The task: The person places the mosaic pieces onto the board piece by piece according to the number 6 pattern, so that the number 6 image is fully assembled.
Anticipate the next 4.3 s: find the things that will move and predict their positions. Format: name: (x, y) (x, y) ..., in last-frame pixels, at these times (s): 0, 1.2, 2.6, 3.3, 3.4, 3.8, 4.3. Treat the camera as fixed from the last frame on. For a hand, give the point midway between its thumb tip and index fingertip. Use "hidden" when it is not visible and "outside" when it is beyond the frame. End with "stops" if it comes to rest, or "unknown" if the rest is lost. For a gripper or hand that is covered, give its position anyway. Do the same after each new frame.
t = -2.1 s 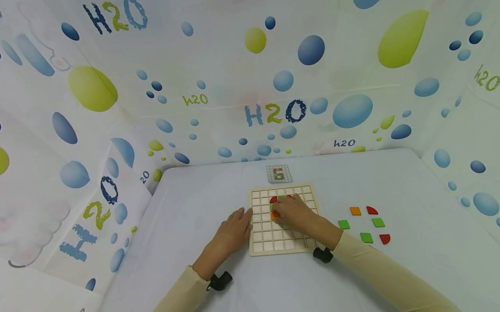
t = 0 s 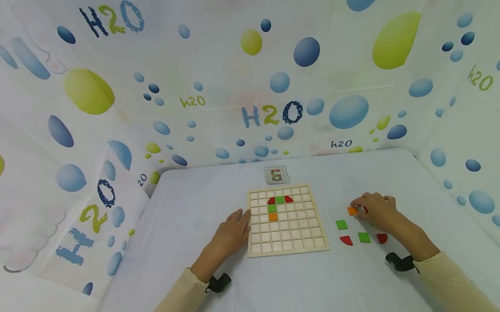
orange square tile: (352, 211) (328, 202) (284, 215) stops
right hand: (347, 213) (323, 205) (279, 218) (276, 219) (276, 219) (284, 212) (319, 200)

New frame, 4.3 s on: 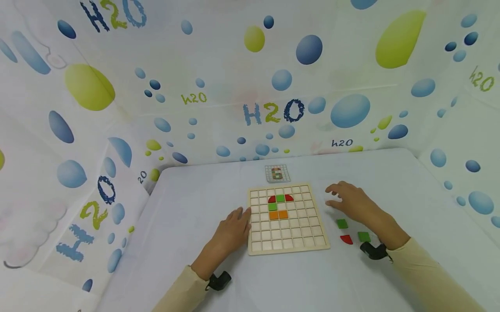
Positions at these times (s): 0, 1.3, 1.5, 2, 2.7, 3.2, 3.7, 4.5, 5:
red quarter-circle tile: hidden (369, 209) (369, 209) (368, 208) (349, 203) (325, 206) (307, 209) (295, 211) (293, 212)
right hand: (320, 199) (362, 211) (361, 211) (362, 211) (341, 206) (317, 209) (301, 212) (287, 215) (285, 216)

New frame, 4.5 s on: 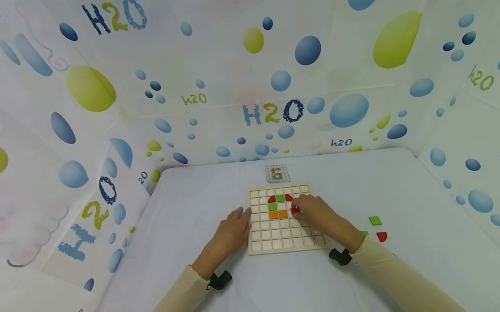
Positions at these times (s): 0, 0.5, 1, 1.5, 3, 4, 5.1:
green square tile: (375, 221) (375, 221) (375, 221) (375, 221) (375, 219) (375, 217) (336, 207)
right hand: (287, 215) (285, 215) (283, 216) (293, 209) (370, 219) (370, 219) (330, 210)

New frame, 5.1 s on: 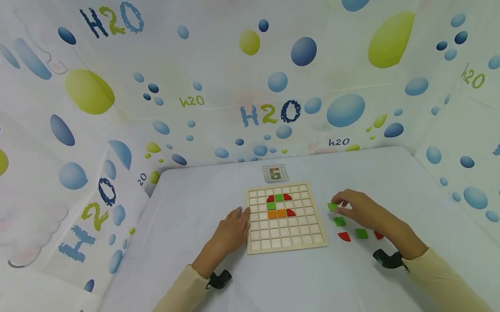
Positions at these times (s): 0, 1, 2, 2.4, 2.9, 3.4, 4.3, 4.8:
green square tile: (333, 206) (298, 220) (295, 220) stops
right hand: (327, 209) (292, 222) (288, 223) (287, 224) (286, 224) (291, 219) (355, 216) (369, 232)

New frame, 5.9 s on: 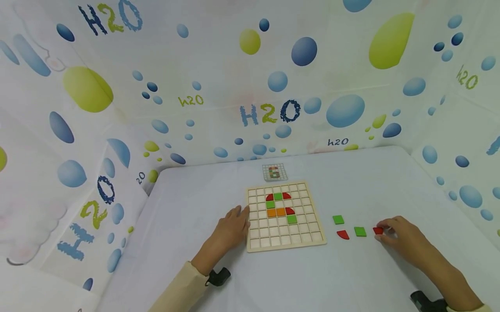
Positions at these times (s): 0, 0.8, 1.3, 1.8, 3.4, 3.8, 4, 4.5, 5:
red quarter-circle tile: (377, 231) (374, 229) (348, 219) (317, 218) (294, 228) stops
right hand: (371, 233) (367, 232) (339, 223) (310, 222) (285, 233) stops

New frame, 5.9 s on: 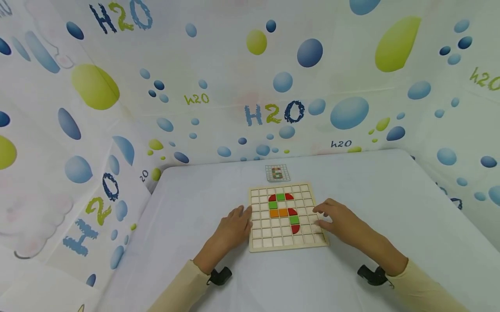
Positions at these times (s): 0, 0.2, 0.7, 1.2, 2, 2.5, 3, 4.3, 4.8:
green square tile: (363, 234) (363, 234) (363, 234) (363, 234) (362, 234) (361, 234) (348, 226) (293, 224) (286, 229)
right hand: (309, 219) (321, 216) (348, 223) (356, 235) (356, 237) (354, 237) (341, 228) (285, 226) (280, 231)

